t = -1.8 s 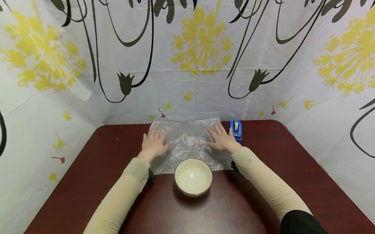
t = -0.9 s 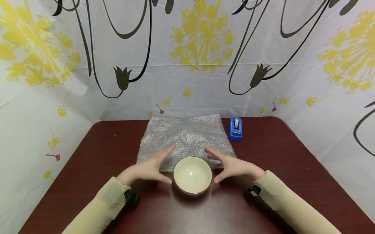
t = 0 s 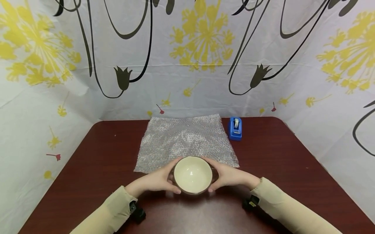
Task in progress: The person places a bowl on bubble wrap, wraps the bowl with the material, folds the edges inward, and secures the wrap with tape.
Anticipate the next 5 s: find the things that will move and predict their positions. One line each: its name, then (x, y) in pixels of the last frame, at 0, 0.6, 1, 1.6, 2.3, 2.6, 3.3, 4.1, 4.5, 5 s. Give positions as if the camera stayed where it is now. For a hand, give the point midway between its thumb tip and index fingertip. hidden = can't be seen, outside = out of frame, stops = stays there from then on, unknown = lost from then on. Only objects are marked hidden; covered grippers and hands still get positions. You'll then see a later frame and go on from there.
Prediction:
cream ceramic bowl: (193, 175) (194, 175) (194, 165) (188, 126) (187, 128) (187, 133) stops
bubble wrap sheet: (186, 141) (186, 141) (186, 141) (186, 141) (186, 141) (186, 141) (186, 141) (186, 141) (182, 147) (178, 146)
left hand: (185, 174) (186, 173) (186, 162) (181, 127) (179, 129) (181, 133) stops
right hand: (207, 172) (208, 172) (208, 162) (201, 124) (198, 127) (198, 131) (203, 129) (219, 117) (219, 118) (214, 120)

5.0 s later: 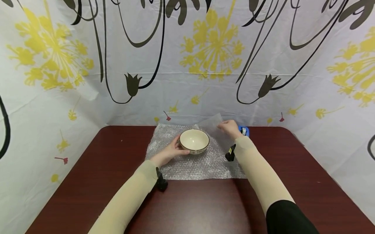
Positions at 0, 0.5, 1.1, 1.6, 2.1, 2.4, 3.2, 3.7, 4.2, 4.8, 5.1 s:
bubble wrap sheet: (194, 155) (195, 157) (190, 160) (190, 159) (190, 160) (194, 160) (192, 158) (195, 158) (192, 159) (184, 158) (182, 157)
left hand: (188, 142) (188, 142) (189, 142) (189, 142) (194, 146) (197, 158) stops
right hand: (221, 127) (210, 124) (200, 145) (201, 148) (199, 149) (198, 149) (218, 133) (223, 148) (221, 147) (210, 140) (210, 139)

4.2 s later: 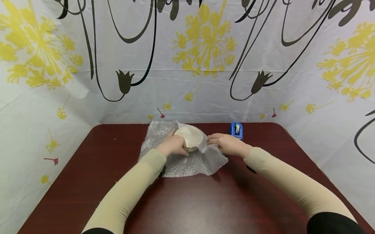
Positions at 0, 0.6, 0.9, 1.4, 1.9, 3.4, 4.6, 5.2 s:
bubble wrap sheet: (185, 157) (178, 155) (176, 155) (176, 155) (175, 156) (175, 156) (170, 151) (171, 150)
left hand: (190, 155) (190, 155) (190, 155) (190, 155) (190, 155) (187, 153) (155, 122) (157, 121)
right hand: (215, 144) (204, 137) (204, 136) (202, 134) (202, 140) (195, 143) stops

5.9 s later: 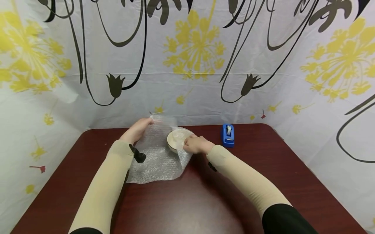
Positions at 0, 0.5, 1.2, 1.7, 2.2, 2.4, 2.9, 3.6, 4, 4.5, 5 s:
bubble wrap sheet: (162, 153) (167, 155) (171, 157) (172, 157) (172, 157) (171, 156) (167, 155) (166, 155) (166, 156) (177, 153) (180, 147)
left hand: (159, 123) (181, 134) (186, 145) (192, 144) (190, 145) (188, 146) (175, 134) (157, 144) (168, 143) (184, 154) (181, 153)

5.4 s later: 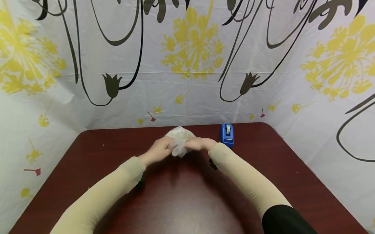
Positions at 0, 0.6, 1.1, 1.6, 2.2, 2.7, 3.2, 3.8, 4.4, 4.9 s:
left hand: (176, 148) (182, 141) (184, 148) (186, 153) (186, 152) (187, 155) (186, 152) (184, 153) stops
right hand: (188, 149) (183, 146) (186, 148) (184, 144) (184, 143) (184, 137) (185, 143) (187, 141) (225, 125) (235, 137)

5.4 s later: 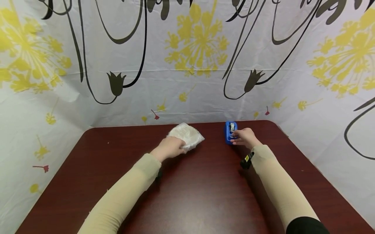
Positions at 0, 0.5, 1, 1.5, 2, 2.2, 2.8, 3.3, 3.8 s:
strip of clear tape: hidden hidden hidden (232, 133) (232, 135) (232, 137) (233, 139) (233, 144) (224, 135)
right hand: (237, 133) (238, 133) (238, 132) (238, 134) (237, 138) (237, 140) (237, 144) (236, 147) (228, 139)

